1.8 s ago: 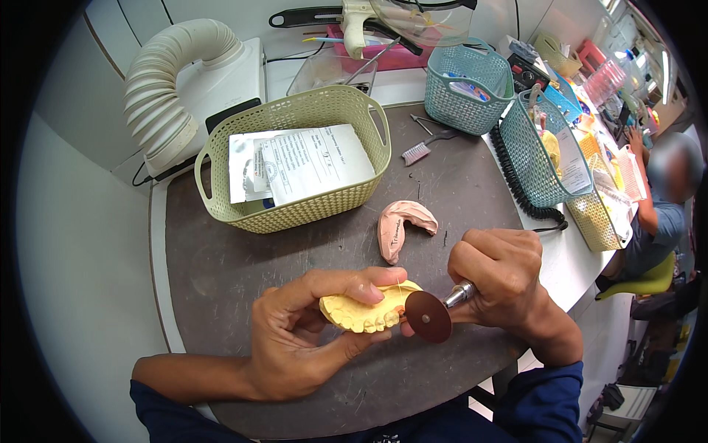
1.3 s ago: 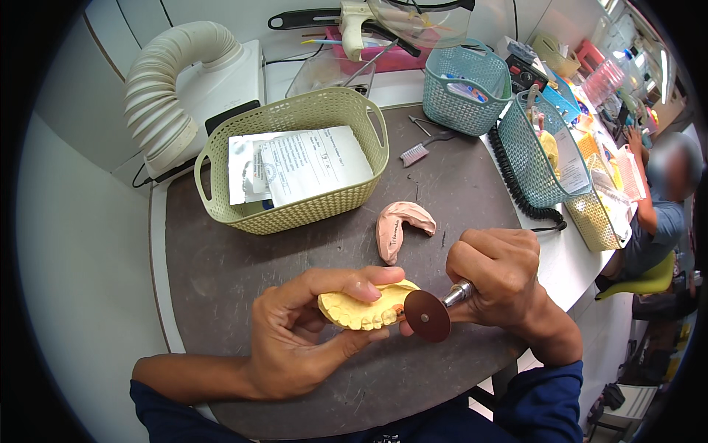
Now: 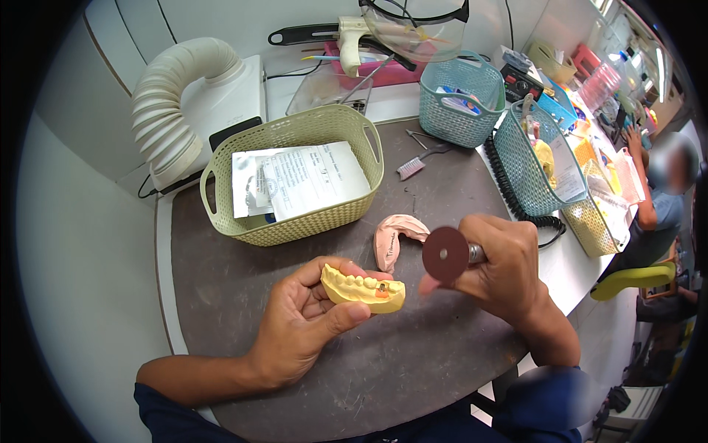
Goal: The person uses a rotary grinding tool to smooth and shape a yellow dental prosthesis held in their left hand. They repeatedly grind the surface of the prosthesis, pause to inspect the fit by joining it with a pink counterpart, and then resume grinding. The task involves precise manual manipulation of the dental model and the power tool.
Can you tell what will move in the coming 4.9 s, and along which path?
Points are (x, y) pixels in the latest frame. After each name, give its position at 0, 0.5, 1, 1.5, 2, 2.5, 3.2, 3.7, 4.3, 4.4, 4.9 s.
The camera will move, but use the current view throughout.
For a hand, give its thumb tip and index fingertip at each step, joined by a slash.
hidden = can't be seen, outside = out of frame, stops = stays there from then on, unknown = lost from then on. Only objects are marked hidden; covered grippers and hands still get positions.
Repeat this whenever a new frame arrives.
yellow dental model: (363, 291) (359, 286) (335, 284) (336, 265) (362, 266) (376, 225) (381, 253) (372, 252) (376, 242) (380, 242) (384, 249)
pink dental model: (393, 235) (393, 235) (393, 235) (384, 238) (421, 235) (402, 215) (412, 246) (403, 248) (408, 235) (411, 235) (416, 238)
rotary grinding tool with disc: (479, 254) (442, 170) (426, 152) (450, 176) stops
left hand: (367, 309)/(361, 273) (365, 297)/(345, 242) (336, 295)/(330, 240) (336, 273)/(332, 229) (356, 267)/(366, 236) (372, 224)/(376, 200) (380, 257)/(375, 225) (380, 266)/(372, 233) (380, 259)/(371, 218) (380, 257)/(376, 221) (387, 267)/(379, 229)
right hand: (418, 278)/(470, 255) (448, 183)/(441, 155) (415, 164)/(414, 143) (376, 269)/(398, 203) (418, 270)/(425, 190) (402, 246)/(406, 182) (416, 287)/(413, 201) (412, 291)/(406, 205) (412, 281)/(414, 193) (415, 278)/(414, 191) (422, 281)/(417, 196)

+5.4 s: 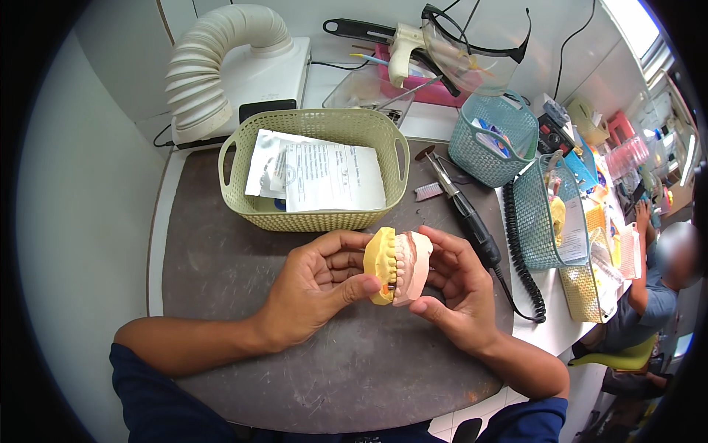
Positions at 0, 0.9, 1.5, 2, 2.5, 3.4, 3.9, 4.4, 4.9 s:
left hand: (380, 281)/(379, 242) (377, 282)/(382, 244) (375, 281)/(382, 236) (376, 282)/(379, 240) (379, 285)/(377, 243) (378, 294)/(384, 245) (375, 297)/(374, 255) (377, 294)/(370, 254) (379, 302)/(371, 255)
right hand: (407, 310)/(422, 229) (403, 313)/(429, 233) (406, 310)/(431, 230) (405, 314)/(428, 229) (407, 314)/(426, 230) (409, 316)/(435, 235) (408, 315)/(432, 238) (411, 310)/(424, 230) (410, 313)/(422, 233)

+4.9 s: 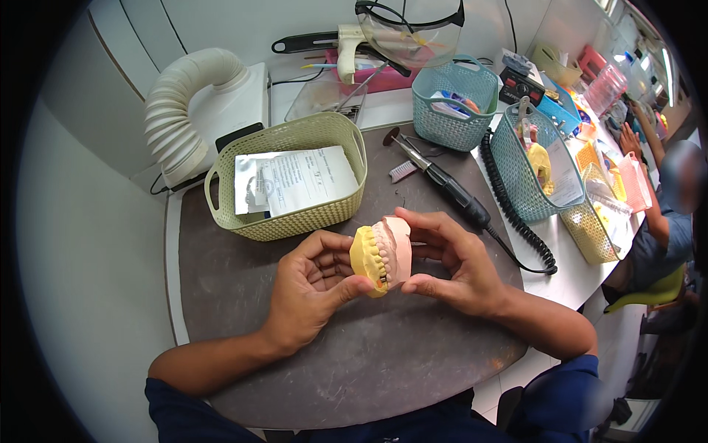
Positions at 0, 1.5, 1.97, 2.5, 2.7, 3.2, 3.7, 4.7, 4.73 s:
yellow dental model: (368, 260) (360, 288) (353, 287) (435, 208) (567, 113) (617, 48) (600, 54) (608, 53) (606, 53)
pink dental model: (394, 251) (374, 256) (367, 260) (450, 161) (592, 47) hidden (638, 49) (642, 62) (639, 62)
left hand: (372, 284)/(359, 243) (379, 309)/(328, 228) (368, 307)/(316, 233) (458, 238)/(387, 121) (589, 158)/outside (667, 91)/outside (654, 66)/(557, 8) (652, 84)/outside (649, 83)/outside
right hand: (406, 289)/(398, 210) (401, 281)/(374, 226) (372, 317)/(376, 244) (440, 237)/(479, 123) unknown

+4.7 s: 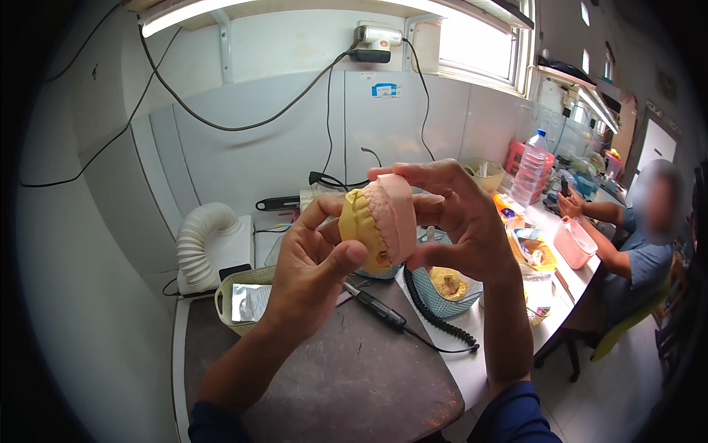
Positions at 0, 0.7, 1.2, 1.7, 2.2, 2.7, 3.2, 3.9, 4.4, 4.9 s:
yellow dental model: (363, 230) (365, 233) (362, 225) (352, 350) (354, 356) (354, 359) (351, 361) (351, 363) stops
pink dental model: (393, 217) (394, 219) (396, 218) (369, 348) (369, 350) (366, 349) (364, 349) stops
left hand: (354, 245)/(350, 205) (369, 252)/(353, 214) (370, 238)/(357, 208) (352, 354)/(354, 340) (351, 362)/(352, 345) (351, 367)/(344, 344) (352, 370)/(343, 337) (352, 370)/(340, 340) (354, 372)/(339, 343) (354, 373)/(335, 343)
right hand: (413, 277)/(399, 166) (408, 266)/(396, 178) (400, 268)/(406, 181) (372, 372)/(377, 329) (375, 377)/(378, 331) (375, 375)/(371, 328) (375, 379)/(367, 331) (373, 369)/(365, 329) (375, 363)/(361, 329) (373, 362)/(359, 331)

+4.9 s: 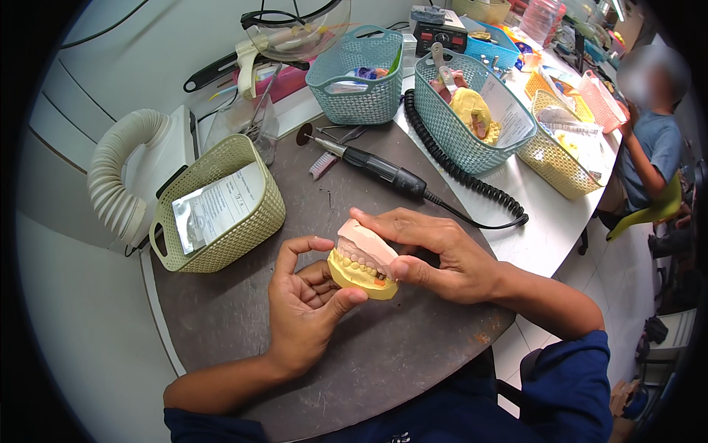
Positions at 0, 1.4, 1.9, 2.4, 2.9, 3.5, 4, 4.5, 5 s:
yellow dental model: (361, 276) (350, 304) (382, 306) (355, 265) (353, 260) (346, 275) (348, 284) stops
pink dental model: (366, 246) (351, 217) (301, 220) stops
rotary grinding tool with disc: (367, 164) (367, 164) (361, 159) (388, 149) (448, 223) (434, 253) stops
left hand: (365, 289)/(327, 242) (371, 331)/(330, 267) (390, 336)/(371, 282) (365, 288)/(345, 242) (360, 276)/(345, 236) (369, 291)/(361, 250) (375, 297)/(370, 251) stops
right hand: (393, 273)/(358, 215) (370, 247)/(368, 226) (379, 192)/(377, 155) (393, 173)/(393, 137) (400, 264)/(443, 230) (393, 281)/(433, 252) (395, 278)/(433, 251) stops

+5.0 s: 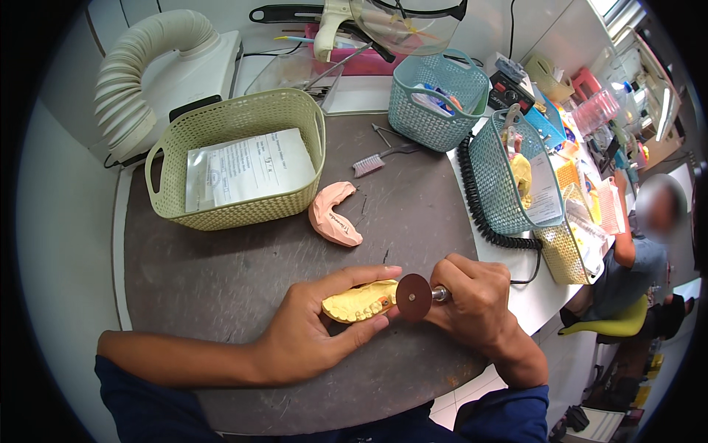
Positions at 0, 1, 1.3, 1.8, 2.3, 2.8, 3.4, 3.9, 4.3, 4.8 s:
yellow dental model: (360, 302) (359, 301) (361, 307) (403, 247) (400, 243) (408, 247) (392, 268) (358, 279) (360, 282) (355, 287)
rotary grinding tool with disc: (447, 293) (455, 294) (451, 304) (448, 241) (444, 236) (450, 238) (475, 269) (465, 283) (452, 282) (442, 292)
left hand: (386, 327)/(394, 274) (384, 329)/(389, 270) (389, 334)/(382, 268) outside unknown
right hand: (401, 305)/(444, 292) (406, 306)/(437, 288) (413, 315)/(411, 284) (431, 258)/(440, 246) (428, 253)/(437, 241) (428, 255)/(440, 239) (434, 285)/(438, 256) (416, 290)/(433, 264) (401, 305)/(445, 281) (398, 304)/(442, 289)

